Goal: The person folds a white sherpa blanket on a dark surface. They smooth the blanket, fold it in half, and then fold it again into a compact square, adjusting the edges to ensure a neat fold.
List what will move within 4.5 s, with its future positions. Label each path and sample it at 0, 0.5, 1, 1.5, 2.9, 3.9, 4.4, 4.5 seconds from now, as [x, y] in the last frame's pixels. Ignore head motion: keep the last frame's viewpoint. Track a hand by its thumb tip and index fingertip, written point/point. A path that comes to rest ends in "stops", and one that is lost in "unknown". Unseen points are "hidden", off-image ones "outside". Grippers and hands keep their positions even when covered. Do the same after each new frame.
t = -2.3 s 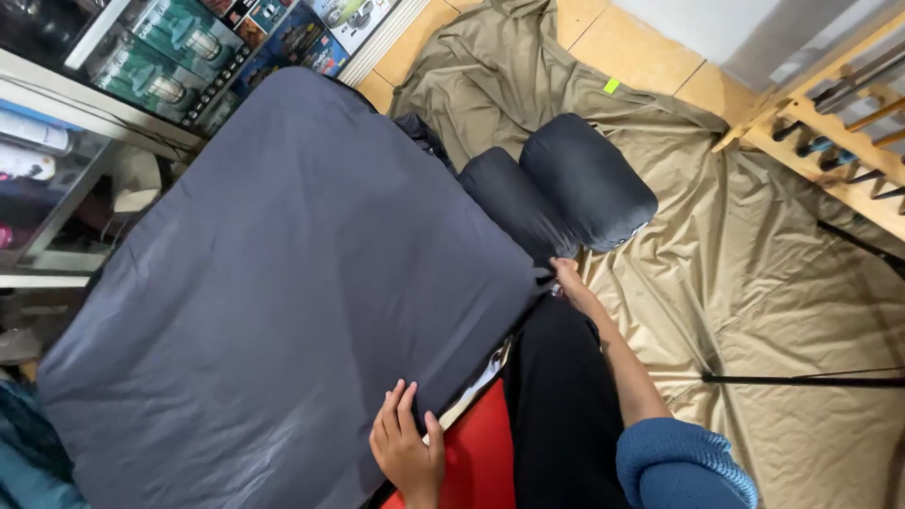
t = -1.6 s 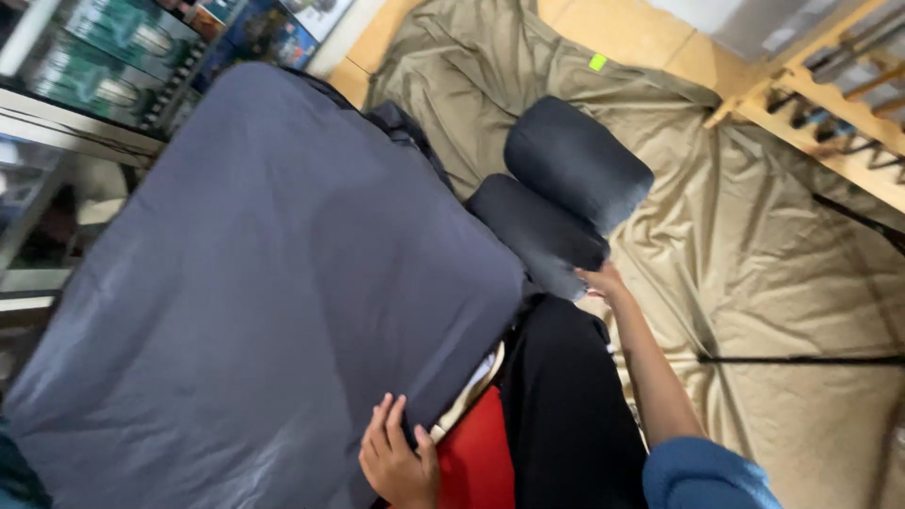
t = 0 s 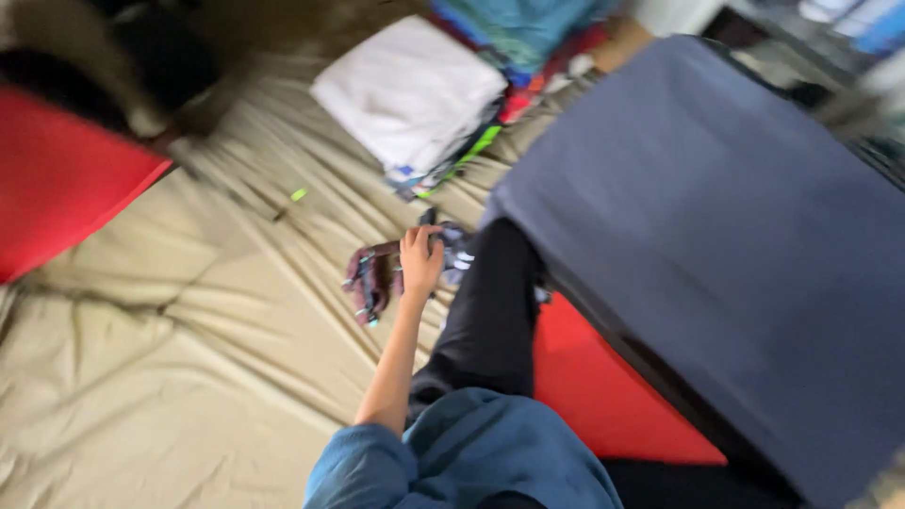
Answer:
white sherpa blanket: [410, 96] [410, 96] [410, 96] [410, 96] [435, 60] [432, 65] outside outside
left hand: [440, 245]/[440, 234] [411, 339]/[412, 345] [408, 285]/[405, 286] [406, 145]/[387, 168] [415, 70]/[416, 77] [427, 99]/[428, 100] outside outside

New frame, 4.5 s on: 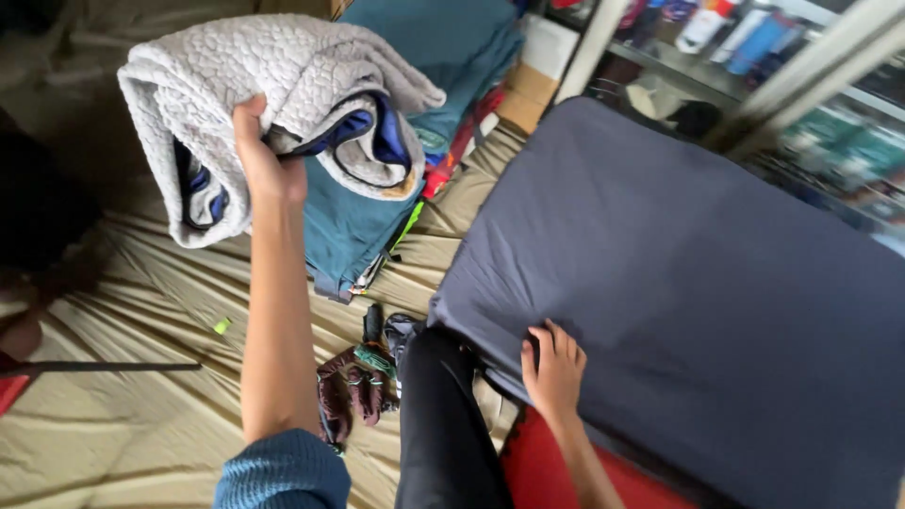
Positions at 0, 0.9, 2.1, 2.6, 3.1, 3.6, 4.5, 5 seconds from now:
white sherpa blanket: [271, 107] [784, 401] [764, 417] [764, 417] [764, 417] [764, 417] [761, 416] [774, 440]
left hand: [263, 100]/[265, 86] outside [691, 376]/[693, 354] [694, 414]/[692, 377] [696, 415]/[694, 378] [697, 414]/[700, 379] [687, 411]/[684, 390] [717, 403]/[711, 389]
right hand: [529, 346]/[534, 332] outside/[903, 479] outside [743, 440]/[767, 414] [730, 396]/[765, 375] [818, 384]/[850, 366] outside [676, 469]/[697, 439]

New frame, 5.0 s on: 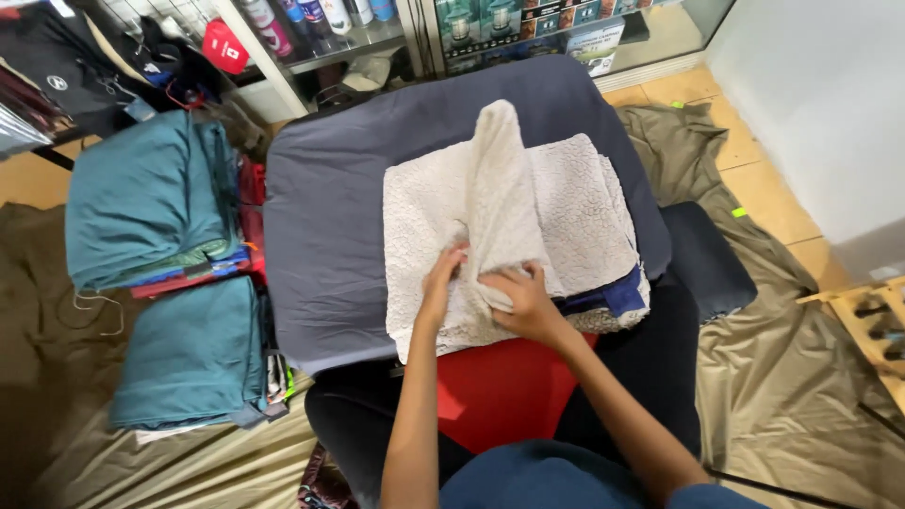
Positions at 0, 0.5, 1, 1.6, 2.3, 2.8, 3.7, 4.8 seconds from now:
white sherpa blanket: [506, 240] [502, 242] [448, 243] [418, 259] [452, 239] [452, 239] [452, 239] [438, 246]
left hand: [457, 251]/[467, 242] [507, 274]/[477, 255] [318, 261]/[295, 250] [265, 328]/[234, 340] [312, 283]/[282, 263] [438, 277]/[426, 253] [438, 279]/[427, 255] [462, 295]/[447, 281]
right hand: [493, 309]/[480, 280] [604, 242]/[622, 228] [563, 251]/[594, 250] [571, 216]/[578, 210] [597, 189]/[626, 156] [466, 272]/[465, 245] [466, 212]/[462, 188] [619, 202]/[619, 214]

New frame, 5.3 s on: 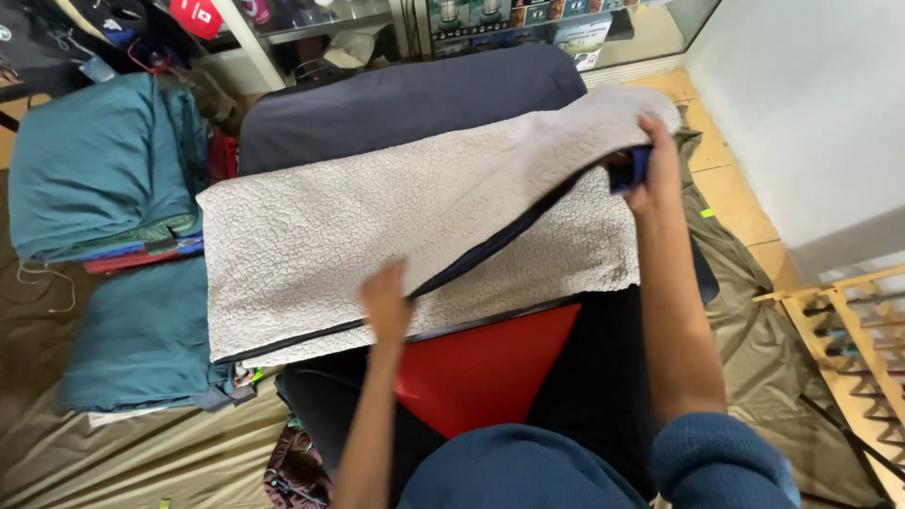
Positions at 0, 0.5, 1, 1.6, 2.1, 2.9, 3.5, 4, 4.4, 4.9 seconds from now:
white sherpa blanket: [431, 226] [444, 220] [428, 173] [429, 186] [424, 191] [419, 200] [415, 194] [425, 190] stops
left hand: [412, 299]/[403, 263] [236, 325]/[233, 286] [293, 166]/[261, 130] [328, 276]/[314, 256] [313, 300]/[304, 285] [339, 301]/[320, 286] [473, 227]/[433, 200] [512, 248]/[480, 212] [320, 306]/[302, 292] [274, 262]/[247, 259]
right hand: [638, 111]/[622, 126] [657, 163]/[647, 159] [508, 91]/[509, 76] [584, 218]/[595, 194] [645, 234]/[663, 237] [448, 282]/[440, 256] [595, 232]/[600, 212] [593, 233]/[600, 215] [465, 292]/[475, 233] [706, 238]/[716, 229]

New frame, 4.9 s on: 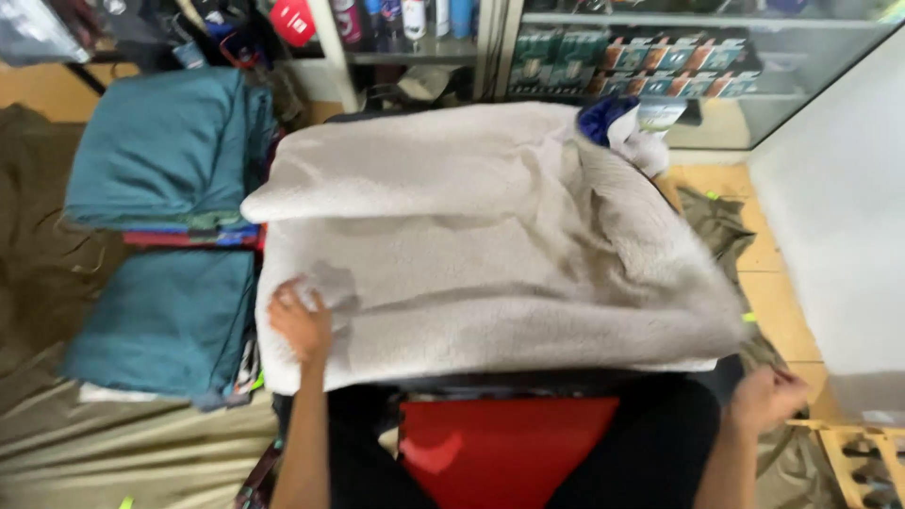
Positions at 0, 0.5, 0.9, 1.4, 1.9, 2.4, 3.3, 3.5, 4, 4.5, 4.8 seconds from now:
white sherpa blanket: [474, 247] [484, 262] [478, 246] [473, 223] [488, 241] [488, 241] [479, 235] [479, 238] [473, 227] [496, 298] [495, 316]
left hand: [312, 292]/[287, 284] [278, 174]/[249, 189] [308, 157]/[295, 173] [288, 88]/[267, 83] [451, 243]/[452, 218] [422, 308]/[403, 278] [285, 332]/[267, 353] [286, 332]/[264, 344] [202, 272]/[210, 266] [253, 449]/[250, 446] [262, 410]/[234, 406]
right hand: [766, 374]/[779, 367] [655, 136]/[662, 128] [598, 129]/[660, 123] [691, 86]/[702, 77] [497, 238]/[494, 210] [528, 279]/[529, 255] [666, 316]/[697, 314] [661, 315]/[677, 313] [733, 253]/[764, 230] [753, 411]/[772, 396] [758, 413]/[798, 394]

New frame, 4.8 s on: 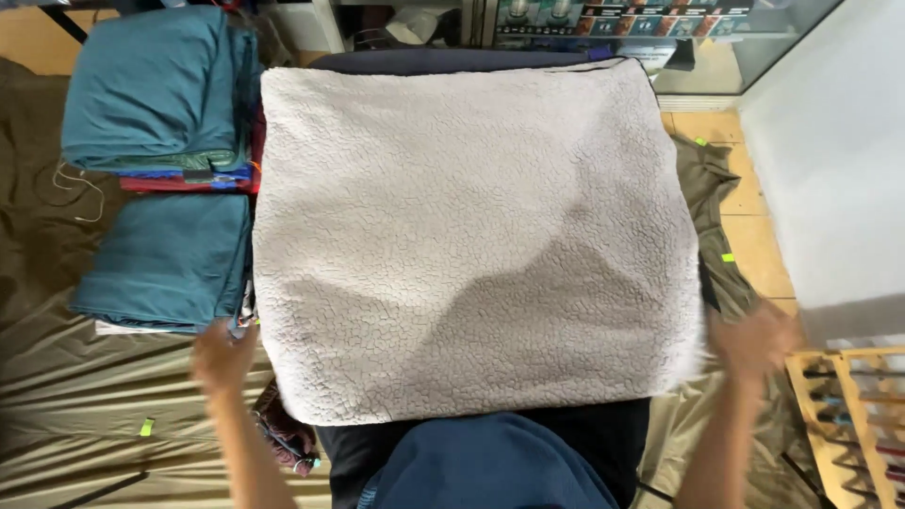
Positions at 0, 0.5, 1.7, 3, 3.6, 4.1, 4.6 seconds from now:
left hand: [262, 323]/[237, 322] [425, 277]/[417, 257] [370, 276]/[357, 256] [375, 281]/[363, 263] [450, 265]/[430, 243] [483, 255]/[454, 231] [334, 229]/[326, 220]
right hand: [711, 315]/[749, 297] [509, 272]/[518, 249] [625, 211]/[637, 195] [497, 263]/[513, 241] [607, 271]/[613, 258] [615, 282]/[622, 268] [615, 283]/[621, 269]

